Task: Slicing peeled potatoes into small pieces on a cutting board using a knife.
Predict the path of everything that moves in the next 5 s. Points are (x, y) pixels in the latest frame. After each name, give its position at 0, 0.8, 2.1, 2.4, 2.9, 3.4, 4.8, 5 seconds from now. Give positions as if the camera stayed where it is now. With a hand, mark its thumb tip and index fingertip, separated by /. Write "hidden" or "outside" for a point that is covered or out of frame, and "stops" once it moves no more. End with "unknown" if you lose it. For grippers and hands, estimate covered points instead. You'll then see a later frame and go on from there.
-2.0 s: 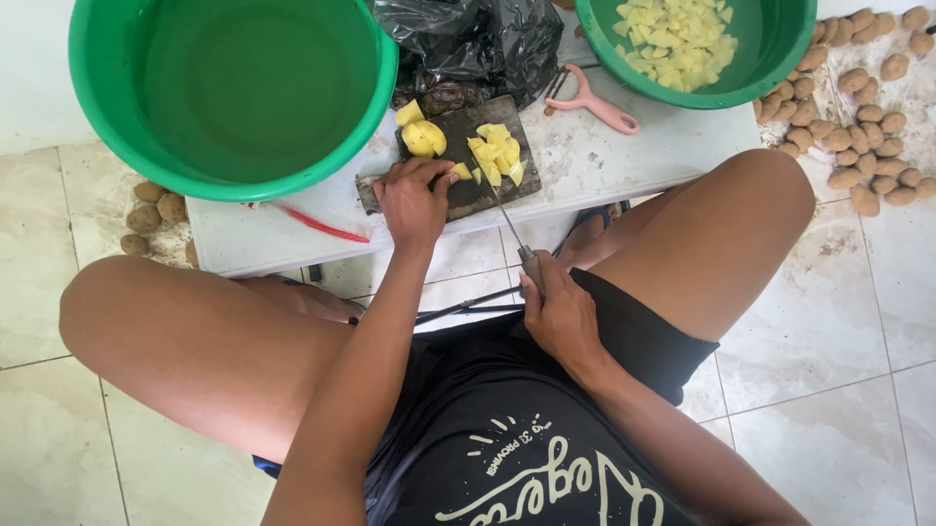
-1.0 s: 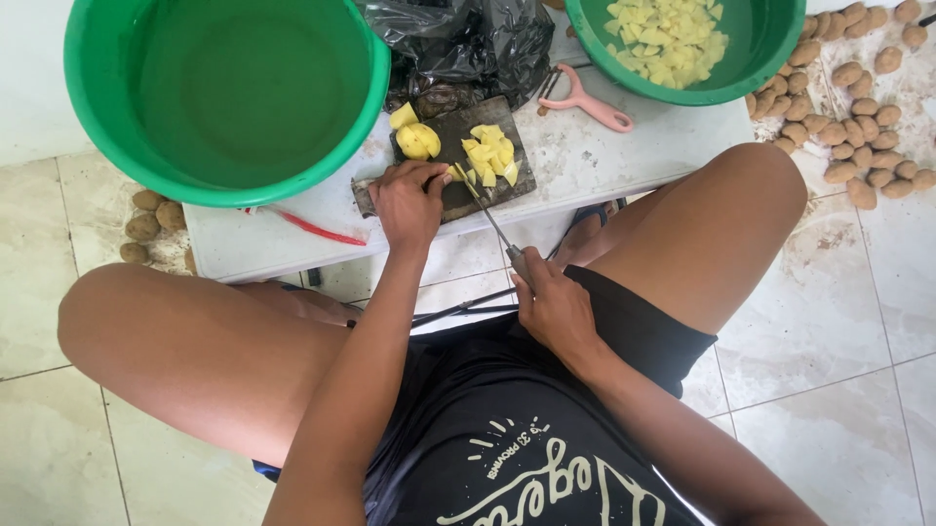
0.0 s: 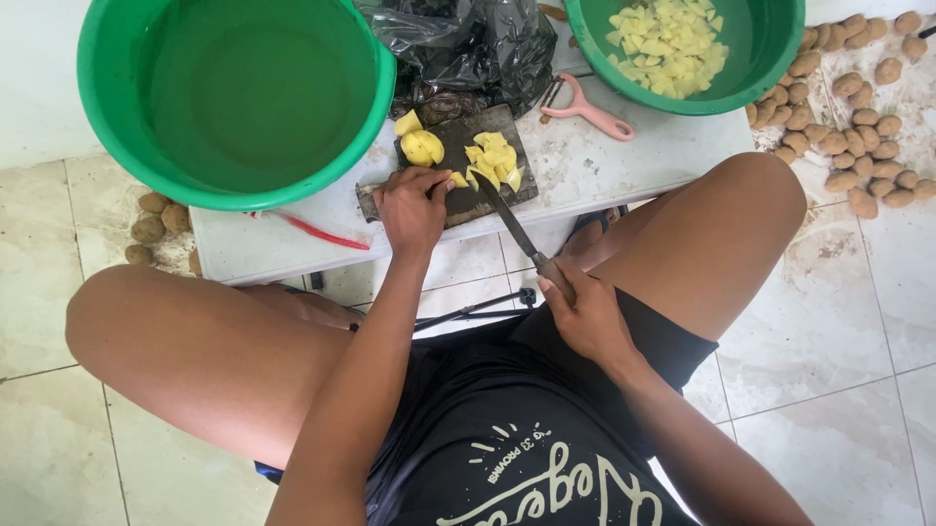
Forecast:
kitchen knife: (525, 243) (508, 241) (499, 239) (500, 238) (510, 245) (547, 226) (538, 234) (537, 229)
left hand: (453, 183)/(451, 176) (447, 184)/(449, 178) (447, 184)/(449, 175) (447, 184)/(449, 177) (451, 183)/(448, 179) (524, 209)/(523, 197) (447, 193)/(452, 187) (461, 193)/(453, 178)
right hand: (543, 283)/(548, 267) (523, 280)/(530, 249) (512, 273)/(522, 244) (511, 273)/(523, 244) (523, 288)/(535, 262) (570, 266)/(570, 229) (550, 274)/(560, 241) (552, 273)/(562, 240)

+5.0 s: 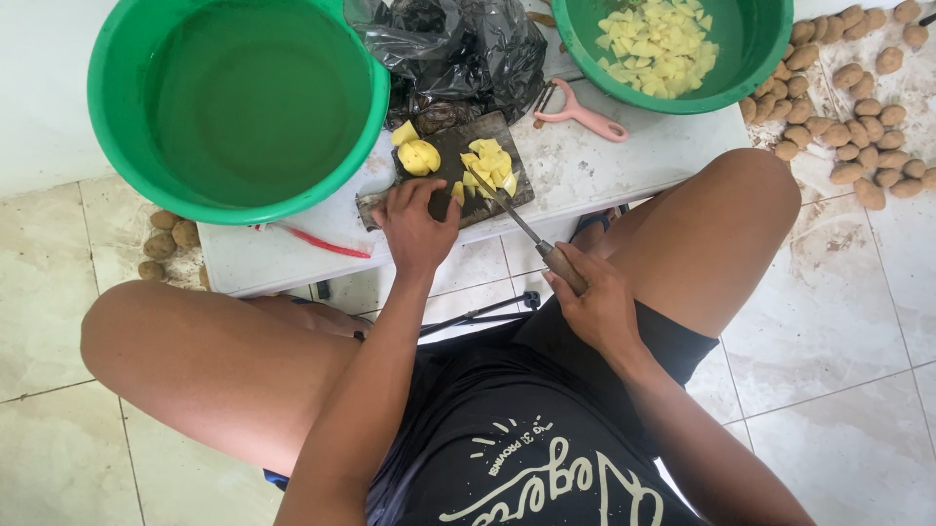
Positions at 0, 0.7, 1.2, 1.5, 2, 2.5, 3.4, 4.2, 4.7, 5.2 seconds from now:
kitchen knife: (529, 234) (524, 236) (521, 239) (514, 243) (504, 242) (496, 250) (486, 246) (505, 245) (525, 243) (532, 247)
small peeled potato piece: (458, 191) (441, 191) stops
left hand: (455, 200)/(447, 186) (442, 200)/(435, 189) (421, 199)/(422, 187) (442, 201)/(435, 189) (436, 206)/(443, 187) (436, 198)/(434, 190) (429, 198)/(431, 189) (432, 197)/(431, 192) (484, 198)/(478, 187) (480, 193)/(462, 176)
right hand: (546, 277)/(555, 244) (540, 278)/(550, 245) (535, 280)/(544, 246) (525, 279)/(536, 249) (519, 278)/(529, 256) (508, 285)/(519, 260) (499, 281)/(508, 251) (518, 281)/(526, 263) (536, 283)/(547, 251) (561, 293)/(562, 261)

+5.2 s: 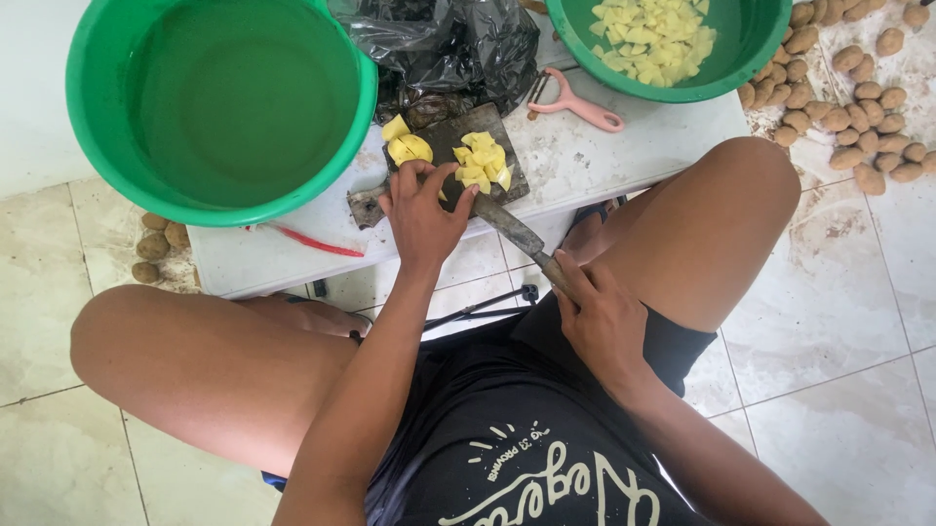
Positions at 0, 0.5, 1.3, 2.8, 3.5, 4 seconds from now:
kitchen knife: (528, 243) (533, 248) (507, 257) (484, 250) (480, 241) (497, 253)
left hand: (474, 188)/(455, 171) (467, 184)/(448, 163) (432, 195)/(423, 186) (431, 198)/(430, 193) stops
right hand: (557, 289)/(558, 257) (564, 292)/(561, 261) (536, 304)/(538, 269) (499, 293)/(509, 273) (493, 281)/(507, 254) (508, 298)/(523, 275)

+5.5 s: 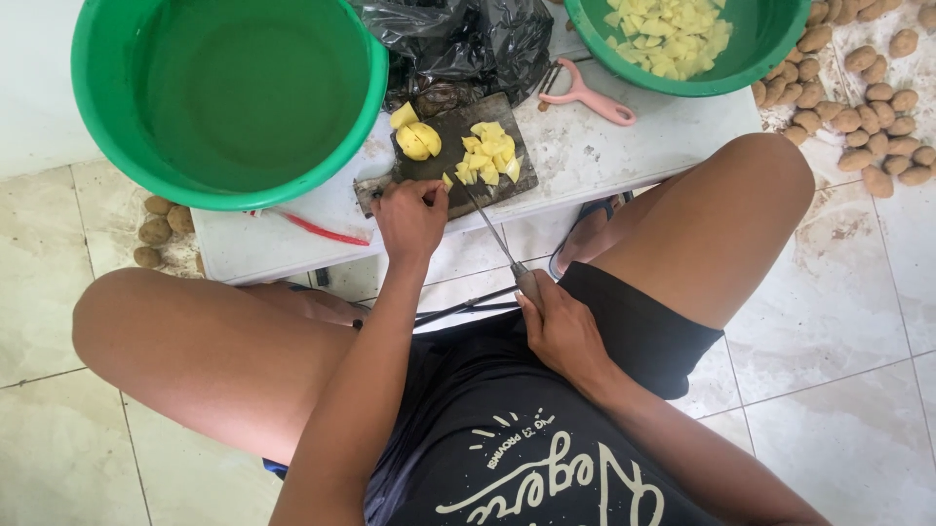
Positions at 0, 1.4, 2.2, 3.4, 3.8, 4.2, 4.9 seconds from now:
kitchen knife: (505, 250) (492, 239) (493, 246) (492, 244) (502, 240) (533, 226) (535, 234)
left hand: (442, 193)/(443, 189) (437, 191)/(439, 186) (442, 196)/(441, 192) (441, 197)/(442, 192) (445, 192)/(444, 187) (502, 195)/(500, 174) (436, 173)/(429, 138)
right hand: (519, 296)/(533, 272) (505, 283)/(519, 257) (509, 289)/(519, 259) (506, 286)/(517, 258) (515, 282)/(526, 252) (552, 257)/(550, 224) (553, 277)/(557, 237)

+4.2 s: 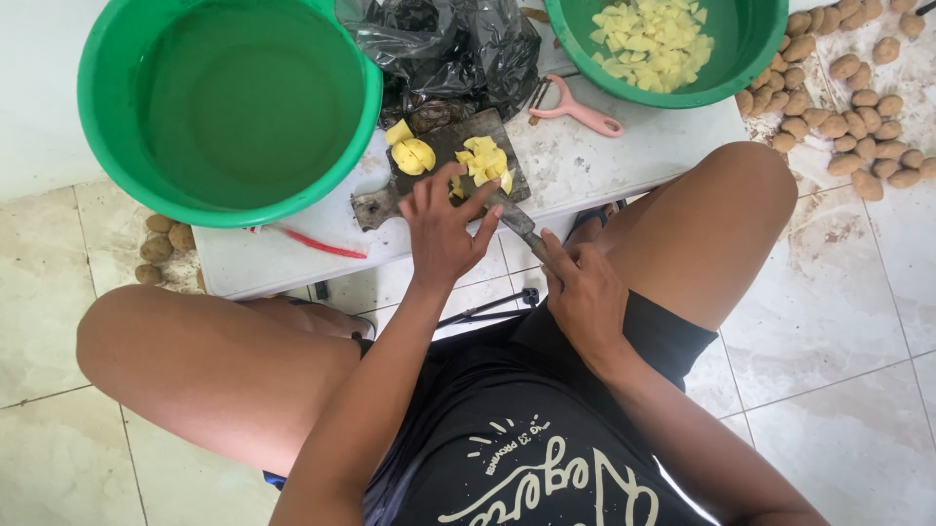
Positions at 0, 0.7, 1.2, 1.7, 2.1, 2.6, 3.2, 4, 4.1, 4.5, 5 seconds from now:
kitchen knife: (528, 234) (531, 241) (508, 240) (499, 246) (501, 244) (498, 240) (492, 217) (490, 233) stops
peeled potato wedge: (398, 131) (398, 131) (398, 131) (409, 127) (416, 125) (449, 112) (439, 202) (454, 188) stops
left hand: (498, 204)/(495, 184) (434, 184)/(426, 150) (406, 175)/(383, 145) (426, 131)/(411, 128) (412, 134)/(404, 132) (446, 125)/(439, 107) (441, 209)/(438, 199) (452, 194)/(452, 186) stops
right hand: (547, 265)/(545, 232) (549, 284)/(552, 244) (522, 280)/(532, 250) (517, 282)/(524, 254) (518, 281)/(525, 252) (517, 274)/(522, 254) (507, 255)/(517, 241) (505, 277)/(513, 260) (502, 277)/(510, 260) stops

